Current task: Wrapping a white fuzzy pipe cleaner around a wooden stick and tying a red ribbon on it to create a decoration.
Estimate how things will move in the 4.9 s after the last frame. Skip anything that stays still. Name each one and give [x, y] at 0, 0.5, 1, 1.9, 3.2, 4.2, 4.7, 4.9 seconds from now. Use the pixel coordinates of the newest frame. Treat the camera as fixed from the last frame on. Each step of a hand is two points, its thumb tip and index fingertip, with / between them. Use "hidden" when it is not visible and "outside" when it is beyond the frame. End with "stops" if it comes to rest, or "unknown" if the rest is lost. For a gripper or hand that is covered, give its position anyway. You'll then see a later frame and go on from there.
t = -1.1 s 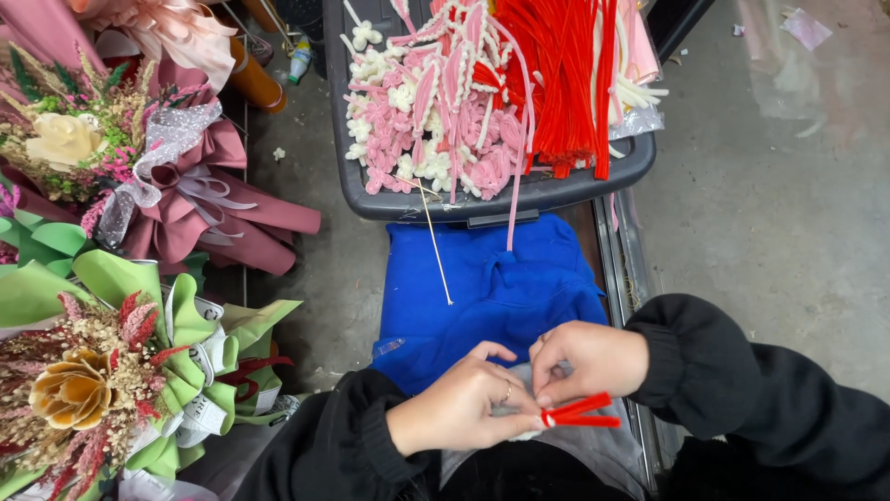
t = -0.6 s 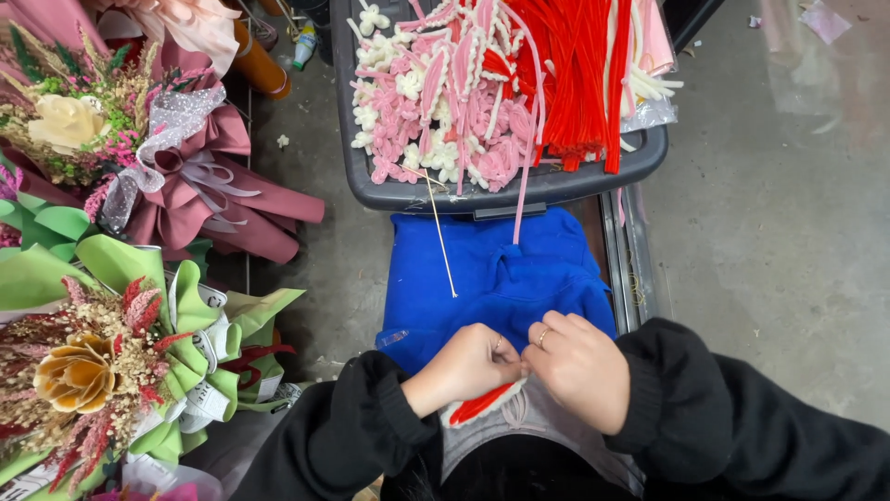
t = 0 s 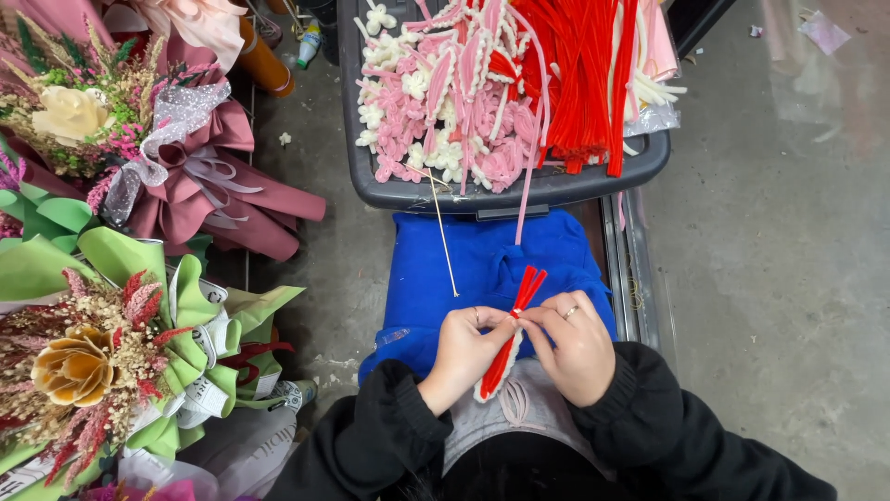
red and white pipe cleaner petal: [505, 351] [526, 367] [533, 409] [504, 344] [481, 354] [544, 347] [529, 388] [535, 378]
left hand: [519, 321]/[522, 320] [536, 347]/[542, 342] [548, 403]/[552, 400] [524, 357]/[530, 355] [530, 365]/[517, 351] [508, 353]/[511, 349] [490, 352]/[502, 353] [494, 355]/[511, 353]
right hand: [520, 319]/[522, 318] [549, 345]/[551, 341] [554, 404]/[542, 378] [546, 378]/[541, 371] [551, 369]/[550, 360] [571, 309]/[534, 337] [557, 378]/[523, 406] [578, 377]/[528, 390]

